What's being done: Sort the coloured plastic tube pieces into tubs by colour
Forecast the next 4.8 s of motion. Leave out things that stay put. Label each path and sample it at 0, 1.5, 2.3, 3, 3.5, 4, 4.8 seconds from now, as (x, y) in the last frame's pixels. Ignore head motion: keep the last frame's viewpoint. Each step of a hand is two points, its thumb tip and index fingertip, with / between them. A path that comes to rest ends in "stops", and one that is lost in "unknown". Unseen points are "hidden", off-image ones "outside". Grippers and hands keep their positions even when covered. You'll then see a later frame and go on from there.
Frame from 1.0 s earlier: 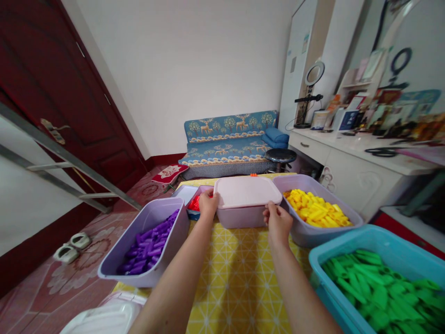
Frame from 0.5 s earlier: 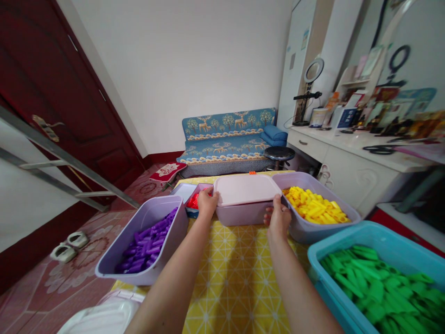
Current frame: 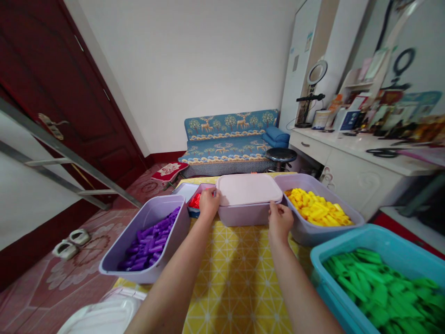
left hand: (218, 192)/(218, 191) (210, 199)/(214, 193) (215, 198)/(220, 195) (218, 198)/(221, 199) (220, 196)/(221, 194) (224, 200)/(224, 188) (239, 190)/(231, 182)

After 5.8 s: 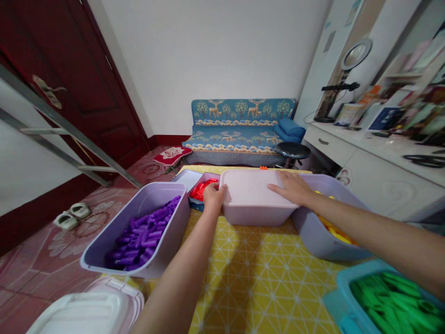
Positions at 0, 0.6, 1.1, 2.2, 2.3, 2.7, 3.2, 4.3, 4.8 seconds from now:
pale pink tub lid: (258, 187) (252, 190) (255, 189) (260, 191) (260, 192) (258, 193) (255, 192) (259, 198) (259, 198)
clear lid with blue handle: (82, 317) (82, 317) (82, 317) (82, 317) (82, 317) (82, 317) (82, 317) outside outside
left hand: (225, 186)/(223, 186) (222, 180)/(223, 172) (227, 181)/(224, 175) (256, 192)/(245, 179) (256, 193)/(245, 179) (256, 194)/(245, 179) (243, 187)/(238, 182) unknown
right hand: (268, 186)/(275, 172) (265, 188)/(274, 176) (265, 186)/(273, 172) (277, 174)/(276, 166) (276, 169)/(277, 159) (263, 192)/(271, 177) (254, 186)/(263, 173) outside/(108, 306) outside/(91, 309)

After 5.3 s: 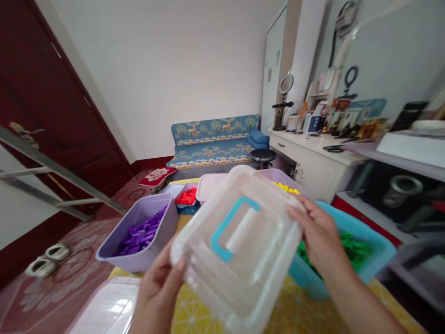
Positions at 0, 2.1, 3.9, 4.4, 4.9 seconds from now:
clear lid with blue handle: (240, 241) (339, 256) (251, 255) stops
left hand: (182, 259)/(179, 235) (289, 247)/(286, 259) outside outside outside
right hand: (289, 206)/(287, 195) (360, 243)/(352, 225) unknown

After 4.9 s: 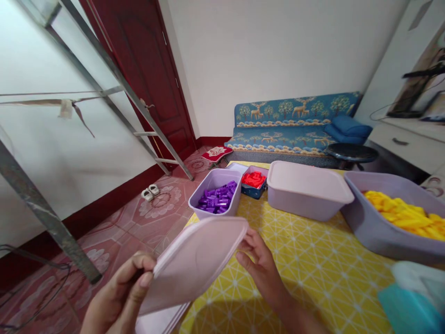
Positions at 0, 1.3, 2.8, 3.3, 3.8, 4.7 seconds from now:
whitish pink tub lid: (193, 263) (217, 189) (219, 194) (220, 196) (217, 193) (216, 189)
pink tub lid: (159, 321) (159, 321) (159, 321) (159, 321) (159, 321) (174, 280)
lavender tub of purple tubes: (217, 196) (217, 196) (220, 205) (220, 209) (217, 206) (217, 205)
left hand: (155, 270)/(153, 261) (200, 187)/(202, 185) unknown
right hand: (237, 252)/(238, 231) (233, 187)/(237, 188) (232, 188)/(234, 182) (230, 189)/(241, 175) (229, 188)/(238, 175) outside

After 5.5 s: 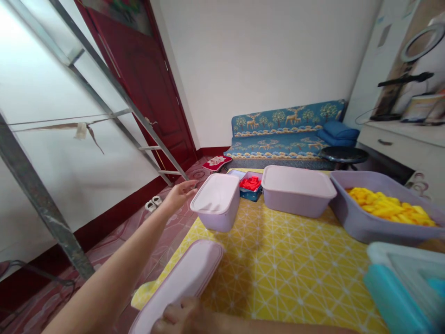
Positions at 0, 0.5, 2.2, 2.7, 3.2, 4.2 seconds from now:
pink tub lid: (257, 241) (332, 201) (389, 201) (385, 196) (386, 202) (376, 201)
left hand: (202, 190)/(199, 183) (275, 191)/(272, 181) (361, 203)/(362, 214) (359, 203)/(361, 213) (361, 204)/(362, 213) (359, 203)/(357, 212)

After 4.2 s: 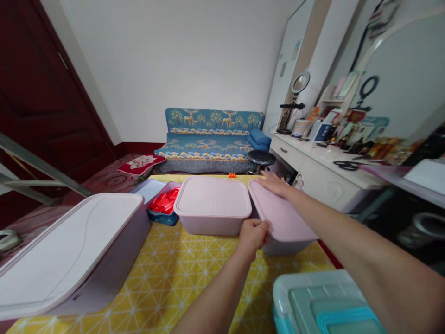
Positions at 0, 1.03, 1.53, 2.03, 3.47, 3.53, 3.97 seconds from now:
whitish pink tub lid: (73, 246) (73, 246) (73, 246) (73, 246) (15, 299) (8, 306) (7, 327)
pink tub lid: (280, 209) (284, 207) (285, 208) (270, 199) stops
lavender tub of purple tubes: (89, 266) (89, 266) (89, 266) (89, 266) (66, 292) (62, 297) (38, 331)
left hand: (268, 219)/(266, 232) (270, 217)/(267, 233) (219, 268)/(222, 280) (17, 275)/(36, 254) (54, 326)/(75, 269) (53, 324)/(73, 271) outside/(73, 286)
right hand: (257, 177)/(262, 171) (285, 202)/(293, 189) (282, 190)/(282, 177) (144, 276)/(147, 263) (119, 209)/(127, 205) (115, 208)/(126, 208) (81, 243)/(111, 229)

